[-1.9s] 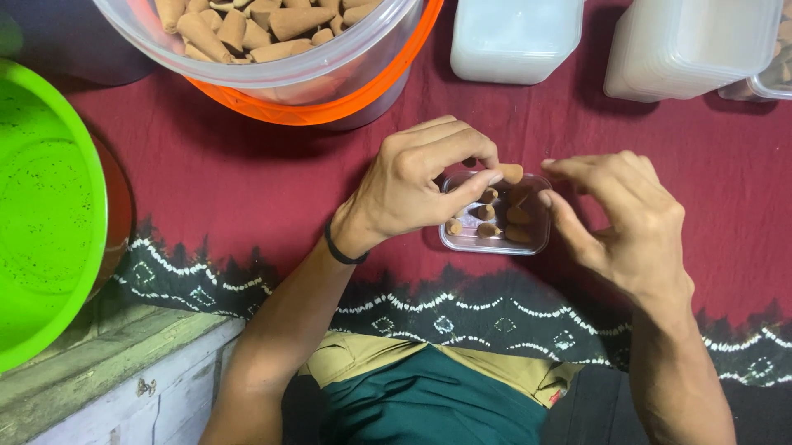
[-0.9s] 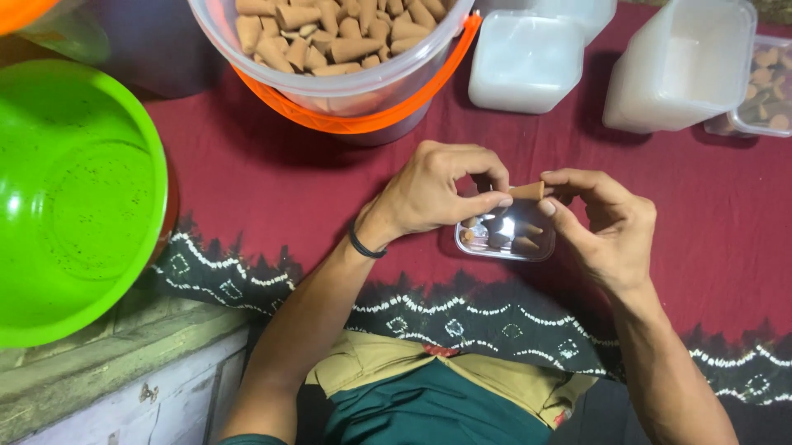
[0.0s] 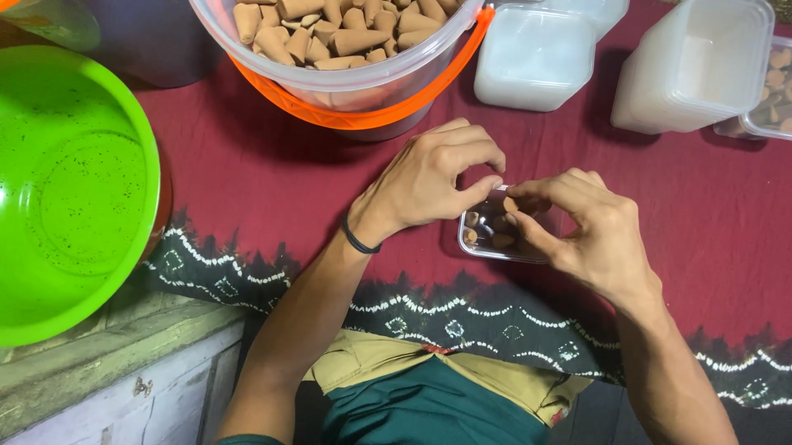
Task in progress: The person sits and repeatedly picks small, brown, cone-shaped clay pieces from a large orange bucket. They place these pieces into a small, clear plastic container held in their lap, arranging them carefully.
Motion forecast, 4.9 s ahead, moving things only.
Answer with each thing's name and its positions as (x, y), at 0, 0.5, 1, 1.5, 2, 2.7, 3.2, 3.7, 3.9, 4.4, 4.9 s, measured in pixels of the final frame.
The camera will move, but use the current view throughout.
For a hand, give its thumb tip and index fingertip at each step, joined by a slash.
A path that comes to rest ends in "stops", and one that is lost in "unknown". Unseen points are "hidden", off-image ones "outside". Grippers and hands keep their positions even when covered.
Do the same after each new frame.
small brown clay cone: (510, 204) (503, 204) (497, 202) stops
left hand: (497, 175)/(496, 174) (499, 176)/(495, 175) (493, 185)/(499, 170) (493, 180)/(501, 164) (490, 180)/(500, 164) (491, 189)/(504, 163) (490, 189)/(503, 165) (490, 191)/(502, 167) (490, 193)/(504, 164) (496, 196)/(507, 164) (492, 199)/(506, 165)

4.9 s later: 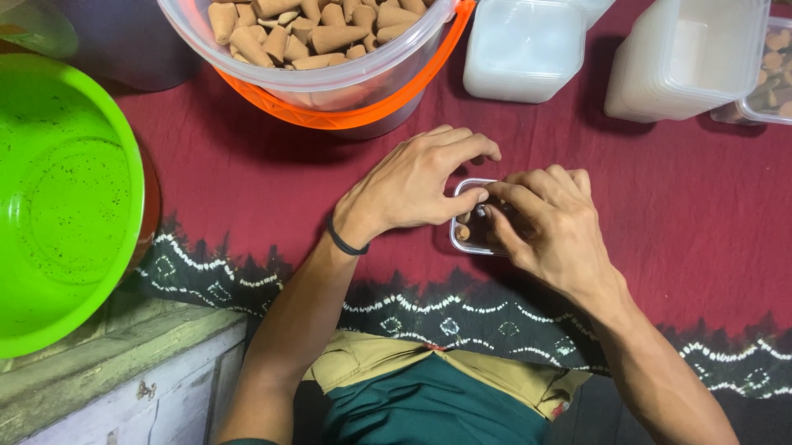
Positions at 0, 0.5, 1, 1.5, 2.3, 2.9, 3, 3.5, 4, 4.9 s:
right hand: (491, 210)/(491, 194) (515, 210)/(501, 173) (520, 210)/(502, 178) (521, 207)/(503, 179) (530, 203)/(523, 192) (514, 216)/(521, 191) (514, 217)/(516, 192) (510, 211)/(513, 193) (504, 207)/(507, 189) (504, 208)/(502, 190)

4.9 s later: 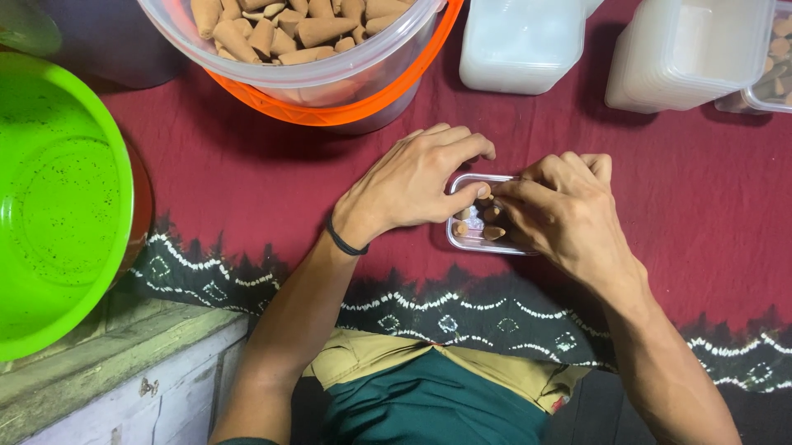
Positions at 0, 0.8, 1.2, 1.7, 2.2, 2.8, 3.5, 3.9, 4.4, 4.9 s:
right hand: (502, 204)/(500, 185) (486, 203)/(507, 192) (487, 197)/(508, 198) (492, 194)/(515, 202) (497, 201)/(504, 198) (503, 203)/(505, 197) (505, 205)/(506, 195) (505, 201)/(506, 195) stops

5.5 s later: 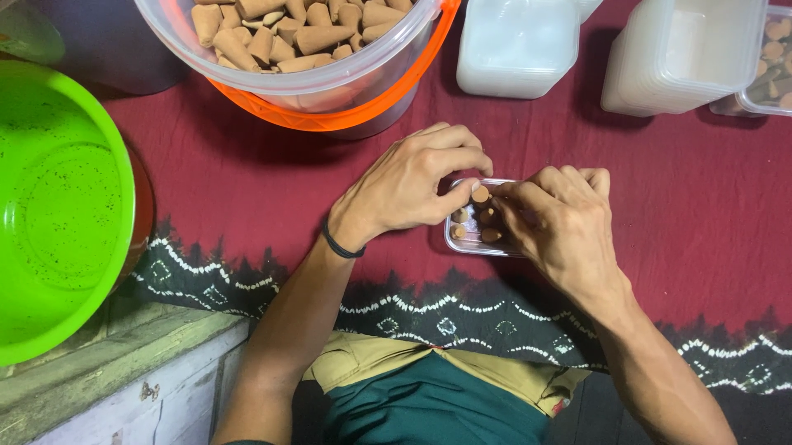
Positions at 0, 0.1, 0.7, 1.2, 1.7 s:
left hand: (475, 184)/(488, 173) (473, 185)/(486, 177) (474, 192)/(482, 188) (473, 192)/(483, 188) (495, 174)/(497, 170)
right hand: (504, 201)/(504, 197) (503, 202)/(506, 198) (504, 202)/(504, 198) (505, 202)/(506, 198) (562, 175)/(571, 164)

